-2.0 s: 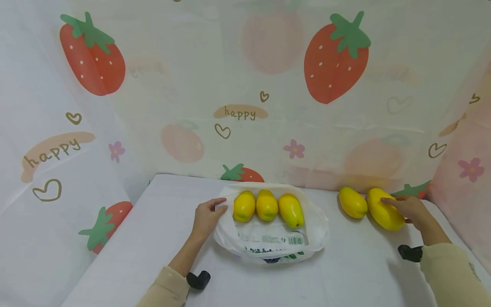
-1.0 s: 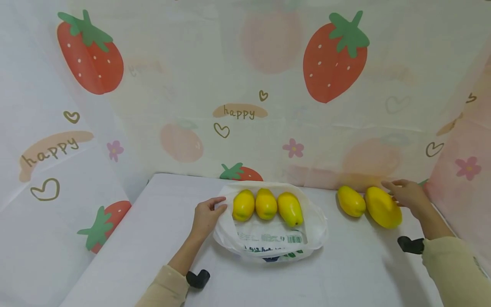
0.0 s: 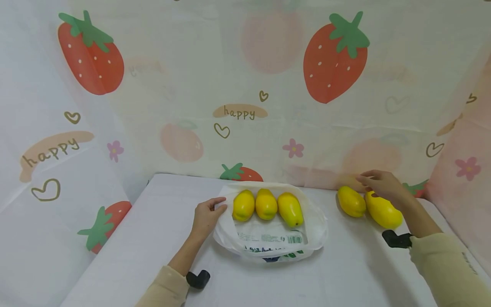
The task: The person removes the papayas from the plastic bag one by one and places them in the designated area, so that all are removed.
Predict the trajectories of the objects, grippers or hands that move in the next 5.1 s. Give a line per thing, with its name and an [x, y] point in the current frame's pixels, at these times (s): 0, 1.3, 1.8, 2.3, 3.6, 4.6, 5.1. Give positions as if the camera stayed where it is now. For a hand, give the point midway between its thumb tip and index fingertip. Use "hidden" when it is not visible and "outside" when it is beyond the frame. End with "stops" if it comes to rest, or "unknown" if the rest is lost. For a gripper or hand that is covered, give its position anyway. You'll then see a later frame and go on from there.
right hand: [347, 175] [316, 173] [303, 177] [291, 184] [280, 198] [281, 202] [282, 198]

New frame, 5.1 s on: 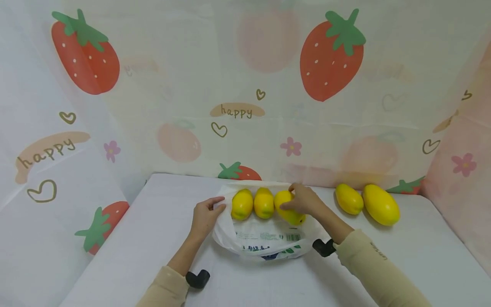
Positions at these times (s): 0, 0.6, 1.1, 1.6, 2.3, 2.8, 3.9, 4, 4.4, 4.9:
yellow papaya with green tip: [289, 208] [289, 205] [291, 201] [293, 200] [297, 197] [300, 194] [313, 187] [315, 186] [320, 185] [326, 182]
right hand: [280, 196] [281, 193] [283, 190] [285, 188] [289, 185] [293, 182] [306, 175] [307, 175] [311, 173] [318, 171]

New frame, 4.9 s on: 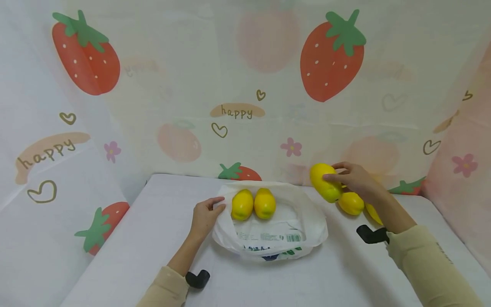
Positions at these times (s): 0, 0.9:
yellow papaya with green tip: [326, 182] [348, 179]
right hand: [318, 171] [341, 168]

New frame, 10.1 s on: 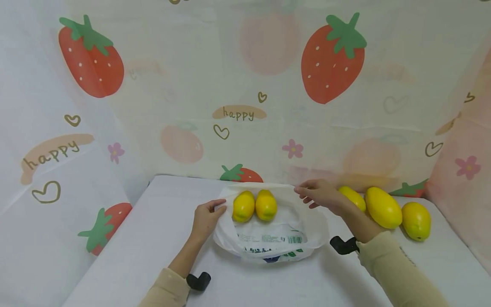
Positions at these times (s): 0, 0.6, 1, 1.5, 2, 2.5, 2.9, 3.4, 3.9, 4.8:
yellow papaya with orange blush: [266, 206] [266, 206] [266, 206] [266, 205] [266, 205] [266, 205] [268, 205] [270, 205] [272, 206] [276, 202]
right hand: [289, 188] [275, 194] [268, 196] [266, 196] [262, 198] [262, 198] [264, 198] [266, 198] [267, 196] [272, 193]

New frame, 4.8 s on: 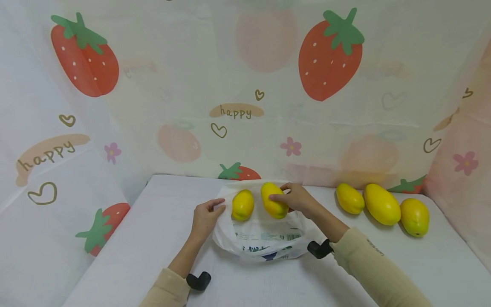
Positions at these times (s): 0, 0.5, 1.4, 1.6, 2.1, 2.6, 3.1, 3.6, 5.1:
yellow papaya with orange blush: [275, 200] [279, 197] [289, 193] [292, 192] [298, 191] [307, 191] [318, 192] [332, 195] [364, 212]
right hand: [270, 191] [275, 188] [285, 184] [287, 184] [292, 182] [301, 182] [312, 183] [324, 186] [358, 201]

